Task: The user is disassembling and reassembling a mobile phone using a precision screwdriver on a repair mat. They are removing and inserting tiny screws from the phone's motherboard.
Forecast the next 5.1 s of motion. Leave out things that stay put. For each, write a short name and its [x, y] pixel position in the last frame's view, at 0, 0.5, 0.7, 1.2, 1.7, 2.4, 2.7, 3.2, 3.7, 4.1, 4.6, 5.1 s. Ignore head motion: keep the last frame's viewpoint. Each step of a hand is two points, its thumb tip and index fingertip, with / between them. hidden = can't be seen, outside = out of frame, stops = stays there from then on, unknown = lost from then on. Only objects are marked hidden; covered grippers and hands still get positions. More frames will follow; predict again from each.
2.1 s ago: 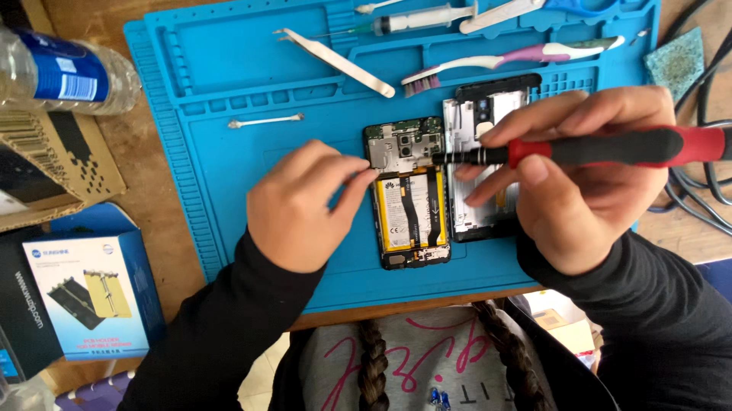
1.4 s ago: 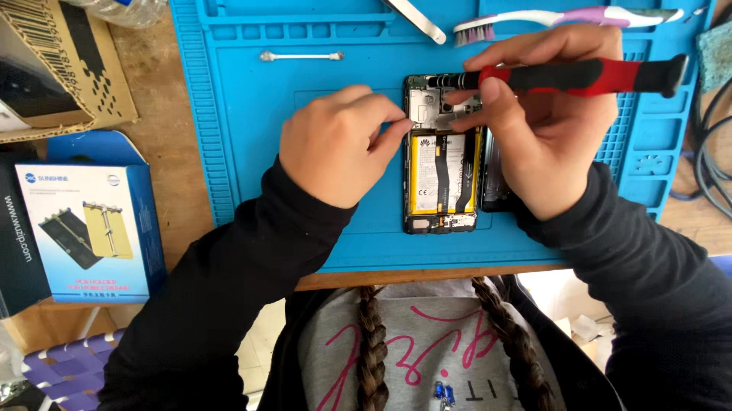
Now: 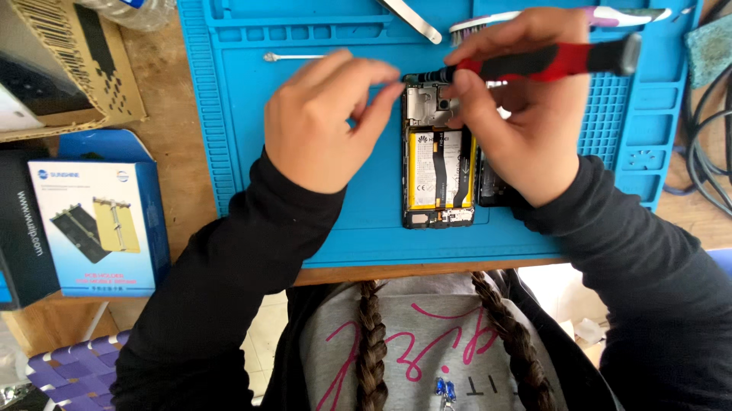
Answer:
red and black precision screwdriver: [528, 63] [503, 37] [482, 42] [448, 69] [451, 60] [453, 59] [444, 61] [442, 61] outside outside stops
left hand: [395, 82]/[391, 84] [486, 62]/[515, 20] [515, 22]/[500, 39] [490, 17]/[513, 11] [476, 17]/[505, 9] [508, 15]/[537, 13] [489, 24]/[512, 24] [492, 19]/outside [384, 62]/[393, 69] [398, 69]/[395, 81] [401, 69]/[395, 80] [403, 67]/[398, 75]
right hand: [459, 73]/[502, 44] [447, 60]/[467, 61] [437, 62]/[448, 63] [445, 59]/[454, 49] [421, 85]/[455, 36] [448, 59]/[456, 54] [416, 70]/[461, 50] [421, 63]/[470, 48] outside outside [562, 4]/outside [557, 8]/outside

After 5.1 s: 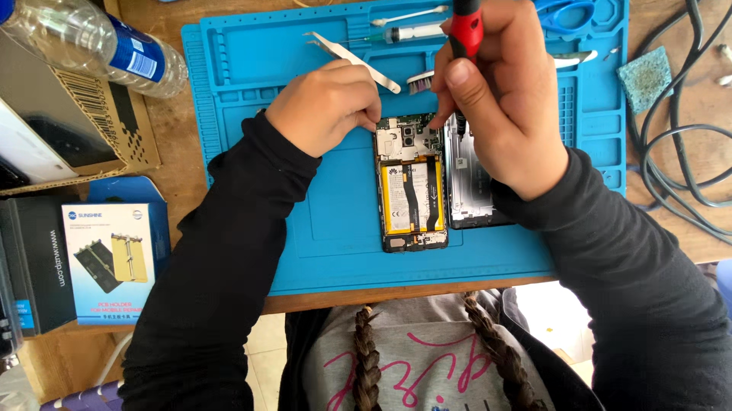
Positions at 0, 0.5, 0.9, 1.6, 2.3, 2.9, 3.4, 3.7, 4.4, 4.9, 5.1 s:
left hand: [376, 113]/[370, 120] [369, 102]/[369, 114] [364, 103]/[369, 113] [365, 106]/[368, 118] [362, 99]/[366, 113] [359, 103]/[360, 105] [368, 92]/[366, 108] [367, 103]/[366, 110] [359, 97]/[366, 113] [364, 97]/[372, 108] [366, 100]/[370, 110]

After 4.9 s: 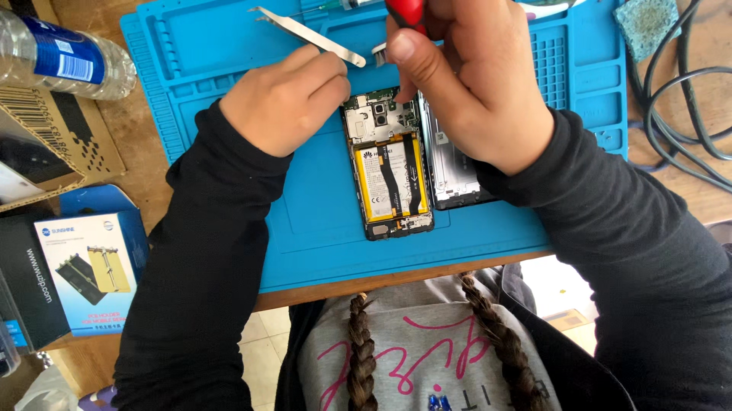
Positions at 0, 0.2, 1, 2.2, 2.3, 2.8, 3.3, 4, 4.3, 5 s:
red and black precision screwdriver: [407, 14] [407, 12] [404, 15] [409, 22] [410, 18] [407, 17] [405, 17] [428, 94] [428, 95] [415, 96]
left hand: [327, 74]/[336, 85] [329, 77]/[335, 87] [331, 80]/[329, 80] [350, 69]/[358, 65] [353, 70]/[362, 63] [357, 82]/[366, 74] [352, 75]/[357, 76] [354, 70]/[365, 64] [356, 72]/[363, 61] [351, 69]/[360, 55]
right hand: [398, 41]/[393, 9] [400, 40]/[396, 7] [396, 42]/[399, 15] [355, 71]/[386, 21] [356, 69]/[385, 20] [366, 83]/[373, 16] [363, 83]/[377, 16] [360, 82]/[402, 58] [366, 75]/[404, 52] [370, 84]/[406, 47]

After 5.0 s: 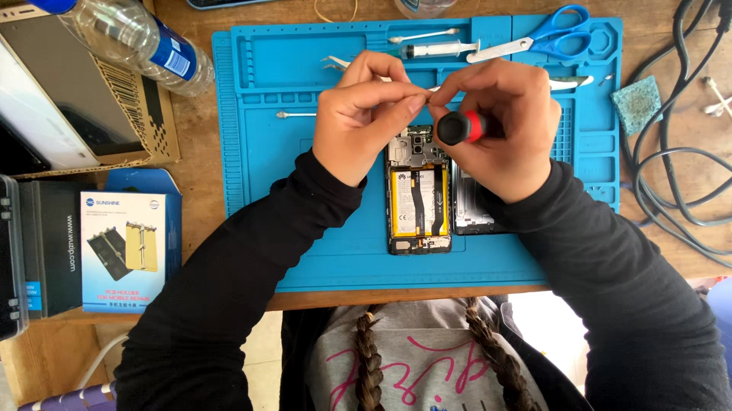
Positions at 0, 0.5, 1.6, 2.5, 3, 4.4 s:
red and black precision screwdriver: [470, 127] [473, 127] [475, 118] [506, 80] [507, 81] [497, 83]
left hand: [418, 101]/[427, 91] [420, 102]/[429, 97] [407, 107]/[406, 115] [385, 116]/[372, 126] [383, 113]/[374, 122] [394, 118]/[382, 122]
right hand: [431, 114]/[473, 89] [435, 116]/[485, 94] [445, 117]/[498, 78] [468, 75]/[505, 66] [466, 73]/[506, 71] [458, 75]/[486, 72]

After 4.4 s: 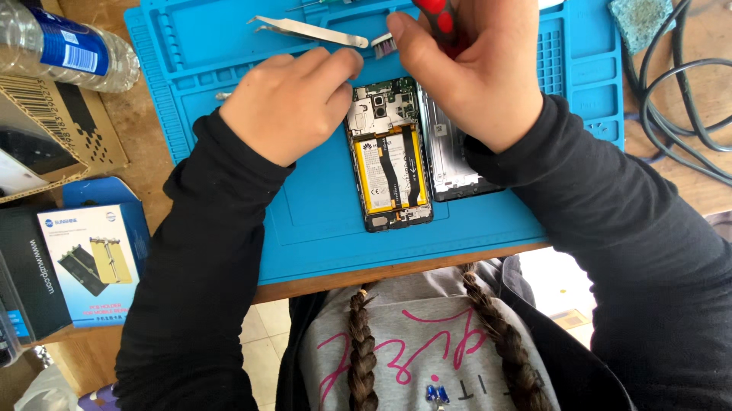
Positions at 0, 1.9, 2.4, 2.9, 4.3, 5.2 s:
red and black precision screwdriver: [441, 19] [443, 11] [399, 31] [375, 32] [356, 23] [354, 11]
left hand: [342, 80]/[331, 87] [334, 87]/[331, 97] [305, 34]/[301, 32] unknown
right hand: [394, 17]/[424, 7] [411, 1]/[417, 27] [417, 32]/[392, 4] [382, 31]/outside [332, 67]/[346, 37] [343, 24]/[349, 5]

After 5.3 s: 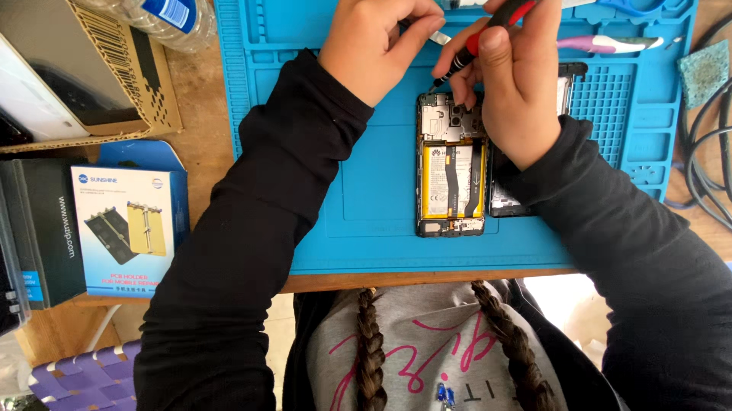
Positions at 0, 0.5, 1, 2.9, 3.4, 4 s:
red and black precision screwdriver: [499, 22] [498, 23] [495, 27] [528, 35] stops
right hand: [491, 33]/[488, 13] [490, 32]/[486, 17] [473, 51]/[476, 31] [524, 25]/outside [552, 21]/[529, 7] [543, 22]/[525, 14]

